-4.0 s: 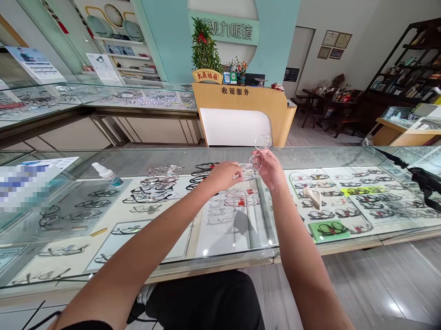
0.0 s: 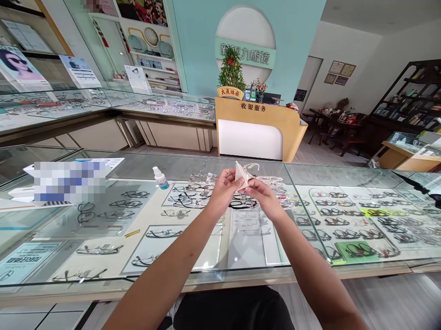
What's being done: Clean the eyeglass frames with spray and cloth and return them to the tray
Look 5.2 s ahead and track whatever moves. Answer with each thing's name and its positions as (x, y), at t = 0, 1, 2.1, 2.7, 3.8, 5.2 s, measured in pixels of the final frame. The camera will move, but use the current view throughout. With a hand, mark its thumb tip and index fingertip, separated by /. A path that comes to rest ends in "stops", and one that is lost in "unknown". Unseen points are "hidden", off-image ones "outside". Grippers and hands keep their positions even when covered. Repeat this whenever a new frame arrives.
left hand: (244, 178)/(238, 174) (248, 182)/(245, 182) stops

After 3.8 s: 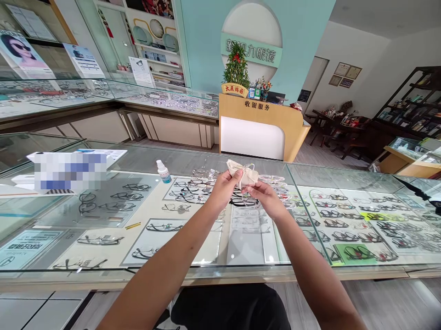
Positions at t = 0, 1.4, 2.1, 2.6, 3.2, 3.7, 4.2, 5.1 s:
clear eyeglass frames: (247, 179) (247, 180) (249, 177) (254, 175) (261, 172) (261, 173) (262, 173) (259, 175)
beige cleaning cloth: (243, 174) (245, 173) (247, 173) (243, 171) (257, 183) (259, 184) (258, 184) (251, 186)
left hand: (243, 170)/(244, 176) (246, 175)/(248, 178) (251, 179)/(249, 175) (241, 167)/(244, 170) (256, 180)/(259, 184) (262, 188)/(261, 182) (262, 188)/(262, 181) (255, 178)/(259, 181)
right hand: (247, 188)/(244, 190) (250, 186)/(248, 188) (250, 186)/(246, 187) (257, 180)/(255, 185) (266, 174)/(263, 179) (266, 174)/(263, 178) (267, 173)/(263, 177) (261, 177)/(258, 180)

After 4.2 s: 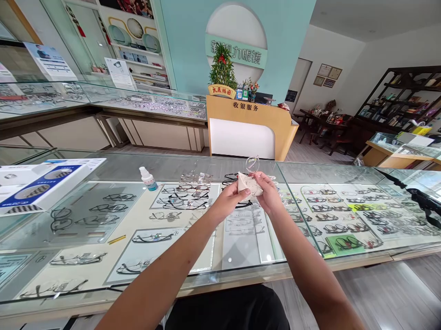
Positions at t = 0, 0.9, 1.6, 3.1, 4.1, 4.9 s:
left hand: (252, 189)/(252, 182) (244, 180)/(249, 182) (252, 187)/(248, 188) unknown
right hand: (256, 174)/(253, 178) (250, 178)/(248, 181) (250, 177)/(248, 182) (246, 181)/(245, 182) (253, 177)/(252, 181) (252, 177)/(252, 182)

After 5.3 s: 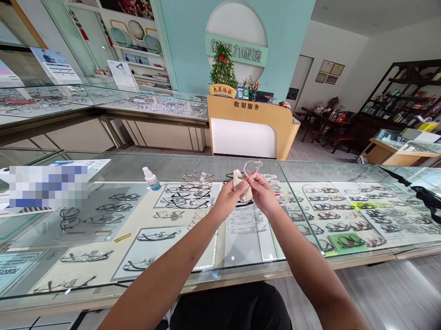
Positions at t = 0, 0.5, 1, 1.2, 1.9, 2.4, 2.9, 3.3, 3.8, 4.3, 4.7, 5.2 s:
clear eyeglass frames: (247, 177) (248, 176) (268, 167) (272, 164) (266, 166) (236, 156) (199, 122) (207, 126) (211, 119) (208, 118) (204, 114) (194, 108)
beige cleaning cloth: (241, 185) (243, 186) (248, 198) (251, 202) (258, 236) stops
right hand: (250, 179)/(250, 183) (251, 178)/(251, 182) (270, 166)/(269, 171) (277, 163)/(275, 168) (271, 166)/(268, 170) (236, 154)/(242, 162) (214, 145)/(227, 117) (216, 140)/(236, 130) (221, 134)/(242, 119) (219, 132)/(236, 112) (221, 134)/(238, 105) (216, 134)/(227, 109)

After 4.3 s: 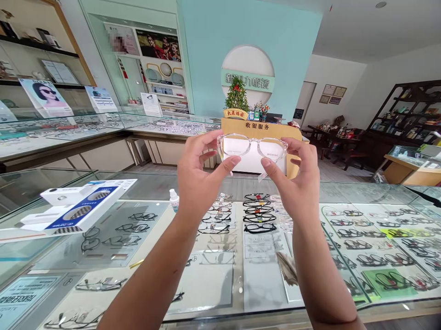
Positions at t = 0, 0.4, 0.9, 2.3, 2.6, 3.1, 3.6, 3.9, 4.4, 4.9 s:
clear eyeglass frames: (253, 148) (250, 144) (242, 139) (243, 144) (245, 145) (247, 146) (246, 149) (245, 149) (246, 145) (248, 146)
left hand: (238, 157)/(225, 136) (234, 154)/(219, 132) (230, 150)/(210, 131) (234, 154)/(214, 137) (238, 157)/(213, 140) (241, 158)/(215, 143) (243, 160)/(213, 144) (241, 157)/(212, 144) (236, 152)/(217, 145) (236, 152)/(220, 150)
right hand: (264, 160)/(279, 141) (267, 162)/(283, 136) (261, 162)/(270, 139) (261, 163)/(271, 142) (259, 162)/(273, 140) (267, 160)/(276, 144) (269, 155)/(270, 149) (271, 154)/(270, 149) (287, 154)/(275, 145) (288, 154)/(276, 143)

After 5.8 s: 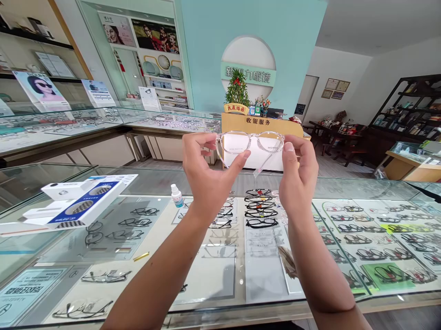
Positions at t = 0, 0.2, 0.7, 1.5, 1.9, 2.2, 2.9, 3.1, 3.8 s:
clear eyeglass frames: (252, 142) (253, 143) (253, 141) (250, 143) (254, 144) (255, 145) (254, 147) (256, 151) (256, 163)
left hand: (248, 152)/(220, 140) (251, 154)/(217, 139) (246, 152)/(221, 138) (245, 154)/(213, 133) (248, 155)/(217, 135) (248, 155)/(221, 136) (248, 155)/(221, 131) (248, 159)/(228, 133) (258, 172)/(238, 134)
right hand: (287, 146)/(282, 140) (285, 146)/(281, 142) (291, 148)/(288, 139) (288, 141)/(276, 140) (291, 142)/(279, 141) (293, 142)/(277, 138) (289, 144)/(273, 139) (285, 146)/(277, 143) (260, 165)/(259, 167)

